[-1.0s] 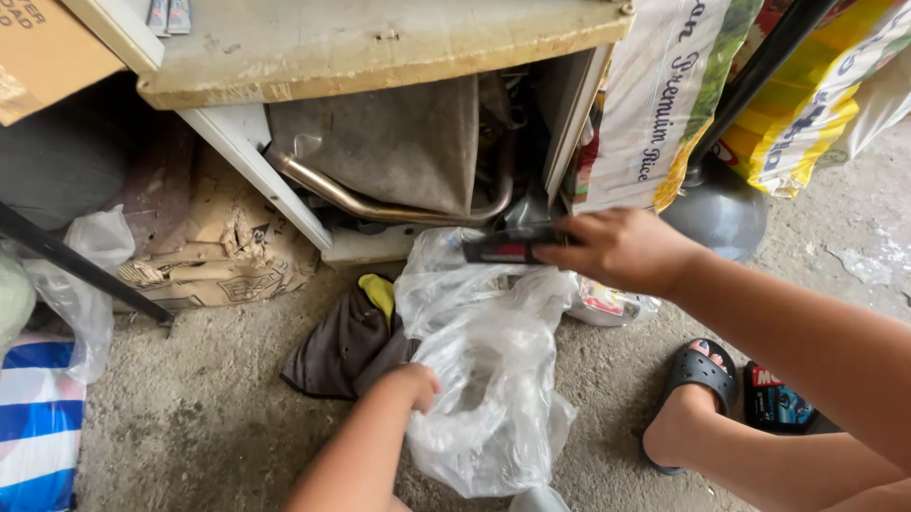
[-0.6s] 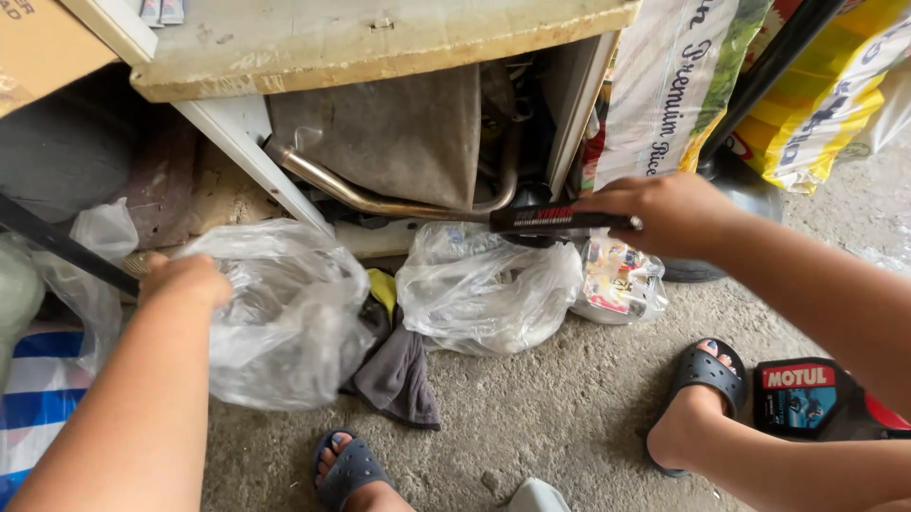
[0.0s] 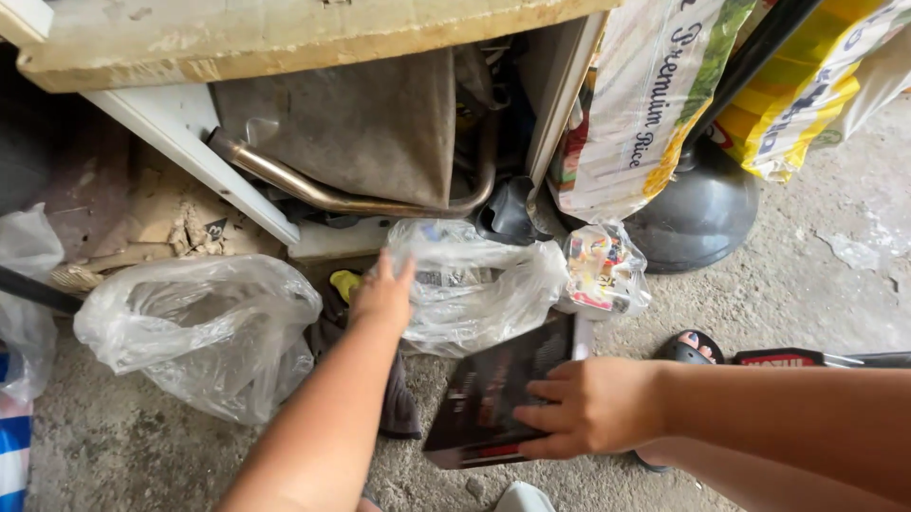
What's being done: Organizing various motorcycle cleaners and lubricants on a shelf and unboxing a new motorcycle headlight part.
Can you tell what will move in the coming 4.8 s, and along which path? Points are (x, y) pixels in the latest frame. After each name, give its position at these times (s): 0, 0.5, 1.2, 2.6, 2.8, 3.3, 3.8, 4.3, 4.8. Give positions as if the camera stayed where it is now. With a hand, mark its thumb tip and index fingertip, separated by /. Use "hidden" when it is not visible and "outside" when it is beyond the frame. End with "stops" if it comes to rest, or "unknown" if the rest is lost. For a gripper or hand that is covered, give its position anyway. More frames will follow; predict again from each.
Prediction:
dark Pro Vision headlight box: (505, 394) (490, 408) stops
translucent plastic bag of parts: (477, 289) (484, 267) (500, 272) (527, 260) (532, 263) (547, 268) (551, 271) (555, 263) (564, 269)
left hand: (379, 310)/(420, 262) (433, 256)/(454, 231) (462, 272)/(463, 275) (480, 256)/(494, 245) (532, 284)/(525, 244) (515, 261)/(511, 270) (499, 315)/(514, 279) (541, 312)/(503, 295) (502, 294)/(494, 297)
right hand: (568, 440)/(527, 439) (492, 304)/(474, 282) (540, 291)/(536, 282) (543, 243)/(525, 231) (558, 232)/(549, 227) (576, 296)/(566, 250) (570, 298)/(577, 283) (584, 316)/(565, 313) (604, 327)/(583, 318)

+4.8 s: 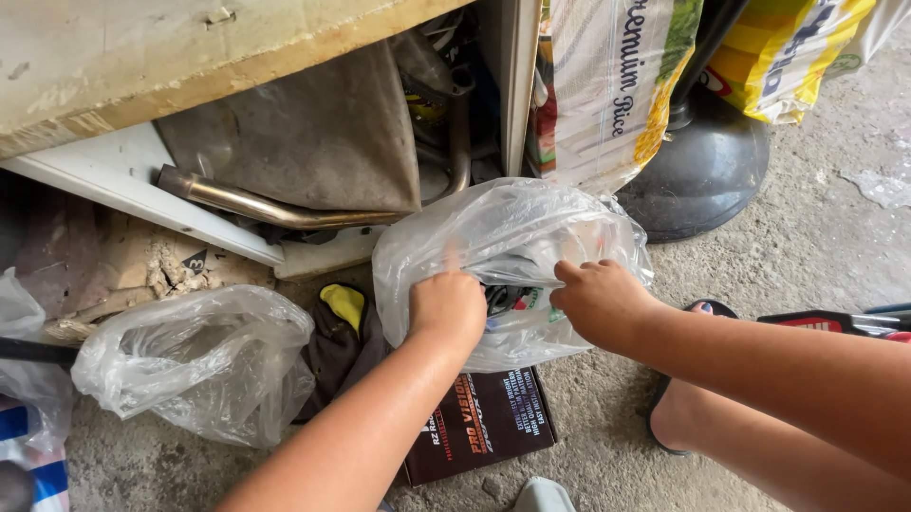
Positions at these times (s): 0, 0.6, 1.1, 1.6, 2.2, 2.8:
translucent plastic bag of parts: (510, 273) (509, 275) (507, 270) (500, 270) (489, 287) (505, 291)
left hand: (469, 294)/(463, 297) (491, 327)/(477, 329) (520, 247)/(531, 216) (422, 280)/(438, 257) (450, 372)/(461, 369) (428, 295)/(429, 267)
right hand: (583, 315)/(561, 307) (586, 335)/(566, 327) (513, 288)/(522, 217) (544, 285)/(525, 291) (495, 322)/(461, 300) (543, 361)/(529, 357)

